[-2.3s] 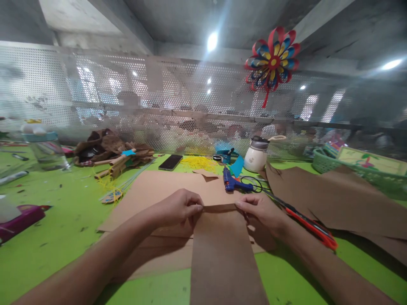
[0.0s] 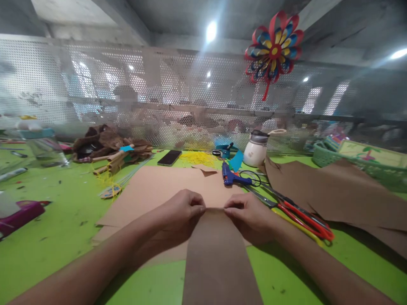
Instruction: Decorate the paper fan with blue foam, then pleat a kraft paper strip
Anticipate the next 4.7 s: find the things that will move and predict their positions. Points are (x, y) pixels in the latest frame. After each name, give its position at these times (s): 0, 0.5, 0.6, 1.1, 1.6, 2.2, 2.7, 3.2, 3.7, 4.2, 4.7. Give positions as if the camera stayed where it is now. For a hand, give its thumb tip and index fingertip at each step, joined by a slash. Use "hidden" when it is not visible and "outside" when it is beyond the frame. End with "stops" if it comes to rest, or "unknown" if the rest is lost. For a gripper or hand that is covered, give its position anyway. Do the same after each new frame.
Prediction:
brown kraft paper strip: (218, 257) (221, 263) (215, 263) (212, 264) (214, 268) (216, 274) (215, 275) (214, 275) (210, 269) (214, 263) (214, 262)
left hand: (202, 212)/(202, 218) (206, 218)/(208, 220) (206, 217)/(207, 219) (203, 218)/(205, 221) (203, 218)/(204, 225) (201, 221)/(198, 226) (195, 222)/(197, 226) (194, 219)/(198, 227) (206, 199)/(207, 210) (214, 211)/(199, 222) (215, 213)/(208, 225)
right hand: (225, 212)/(224, 216) (221, 217)/(218, 218) (220, 219)/(217, 219) (219, 219)/(217, 224) (221, 219)/(222, 228) (226, 223)/(225, 227) (231, 225)/(228, 228) (236, 226)/(235, 234) (231, 226)/(227, 226) (228, 219)/(218, 215) (218, 208)/(226, 224)

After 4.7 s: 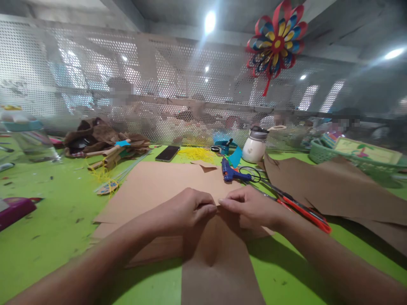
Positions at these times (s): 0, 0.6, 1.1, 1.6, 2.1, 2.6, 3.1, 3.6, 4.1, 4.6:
brown kraft paper strip: (218, 257) (221, 249) (224, 249) (231, 248) (232, 249) (228, 249) (238, 243) (241, 245) (237, 252) (218, 262)
left hand: (217, 209)/(210, 220) (215, 209)/(215, 215) (218, 208)/(217, 214) (213, 204)/(205, 215) (214, 202)/(203, 213) (204, 207)/(199, 213) (208, 204)/(207, 207) (228, 226)/(229, 236) (208, 185)/(209, 192) (210, 210)/(212, 214)
right hand: (221, 204)/(228, 220) (225, 206)/(222, 212) (228, 205)/(227, 209) (229, 199)/(228, 204) (231, 195)/(229, 202) (230, 195)/(231, 207) (242, 184)/(231, 186) (236, 222)/(228, 221) (229, 206)/(225, 210) (222, 211)/(217, 214)

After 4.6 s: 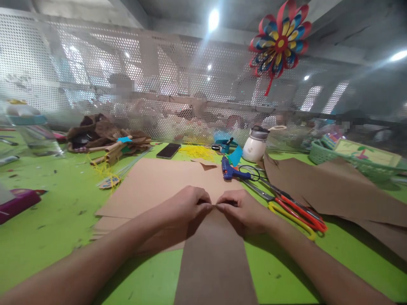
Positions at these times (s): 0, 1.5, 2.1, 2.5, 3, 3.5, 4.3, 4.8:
brown kraft paper strip: (214, 256) (210, 254) (210, 251) (210, 256) (210, 257) (207, 256) (208, 257) (205, 250)
left hand: (208, 207)/(210, 211) (201, 206)/(202, 210) (199, 208)/(203, 211) (195, 209)/(199, 214) (201, 208)/(197, 214) (194, 210)/(196, 215) (192, 211)/(196, 216) (211, 195)/(197, 211)
right hand: (220, 207)/(215, 211) (222, 210)/(218, 213) (223, 212)/(221, 211) (223, 211)/(223, 214) (210, 210)/(214, 216) (223, 214)/(222, 216) (228, 216)/(228, 220) (225, 211)/(226, 217)

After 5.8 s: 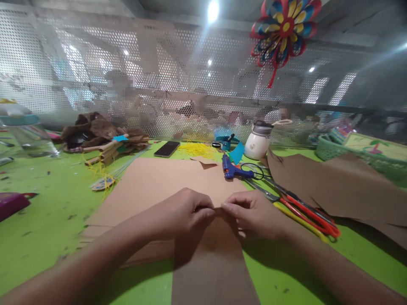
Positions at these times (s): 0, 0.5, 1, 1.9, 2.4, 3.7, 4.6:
brown kraft paper strip: (210, 257) (213, 256) (214, 255) (220, 255) (218, 254) (228, 255) (224, 258)
left hand: (214, 214)/(210, 224) (214, 213)/(207, 228) (216, 212)/(208, 225) (217, 209)/(209, 224) (212, 206)/(207, 217) (201, 213)/(197, 220) (209, 211)/(199, 221)
right hand: (221, 207)/(226, 220) (225, 210)/(224, 217) (228, 207)/(225, 213) (227, 208)/(227, 216) (228, 203)/(234, 212) (233, 199)/(240, 208) (229, 204)/(230, 208)

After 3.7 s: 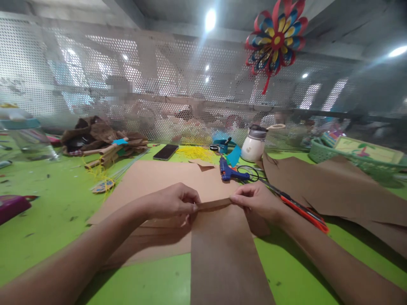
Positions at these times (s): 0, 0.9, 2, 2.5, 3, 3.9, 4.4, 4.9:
brown kraft paper strip: (225, 252) (222, 255) (125, 222) (215, 255) (210, 251) (219, 260) (220, 270) (223, 274)
right hand: (230, 199)/(237, 208) (226, 204)/(227, 208) (234, 196)/(229, 196) (220, 208)/(216, 214) (223, 207)/(222, 210) (217, 212)/(216, 212) stops

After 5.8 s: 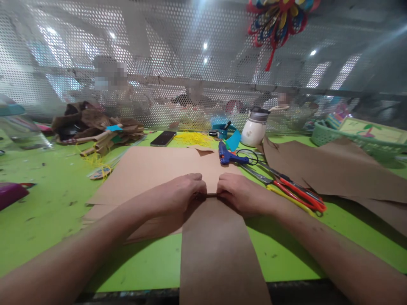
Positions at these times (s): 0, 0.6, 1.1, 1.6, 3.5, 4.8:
brown kraft paper strip: (218, 248) (216, 246) (211, 244) (212, 247) (212, 249) (202, 238)
left hand: (198, 200)/(205, 203) (193, 200)/(203, 201) (198, 192)/(197, 199) (202, 195)/(196, 201) (197, 199)/(197, 204) (206, 181)/(192, 196)
right hand: (221, 195)/(220, 200) (229, 200)/(226, 201) (224, 195)/(227, 201) (210, 194)/(212, 199) (229, 205)/(224, 204) (222, 193)/(220, 200)

